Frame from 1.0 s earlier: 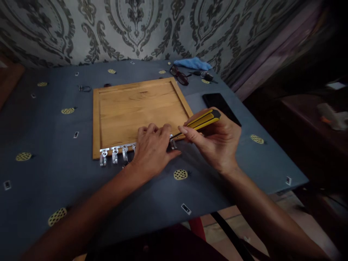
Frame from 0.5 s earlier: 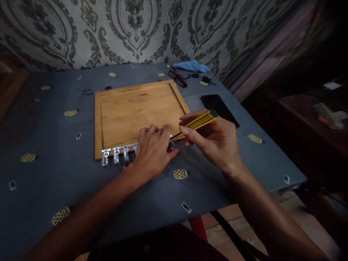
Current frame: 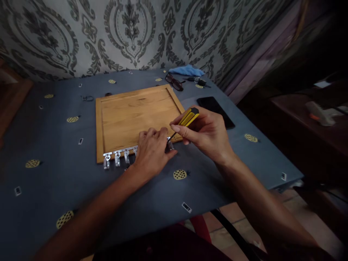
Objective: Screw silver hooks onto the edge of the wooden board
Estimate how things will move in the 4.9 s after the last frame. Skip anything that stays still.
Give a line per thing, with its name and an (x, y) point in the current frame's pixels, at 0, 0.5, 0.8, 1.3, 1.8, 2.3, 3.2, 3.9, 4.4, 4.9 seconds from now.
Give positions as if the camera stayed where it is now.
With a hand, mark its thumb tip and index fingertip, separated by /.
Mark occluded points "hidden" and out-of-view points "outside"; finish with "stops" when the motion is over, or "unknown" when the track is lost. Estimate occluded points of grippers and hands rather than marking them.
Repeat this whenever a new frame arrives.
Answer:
yellow and black screwdriver: (185, 123) (181, 120) (192, 121) (191, 122) (187, 123) (187, 123) (190, 126) (198, 120) (195, 120) (189, 123)
right hand: (169, 130)/(176, 127) (169, 129)/(177, 127) (178, 124)/(188, 125) (177, 125)/(187, 126) (176, 130)/(178, 118) (177, 130)/(180, 121) (177, 135)/(181, 128) (184, 126)/(188, 125) (181, 126)/(187, 126) (184, 129)/(178, 123)

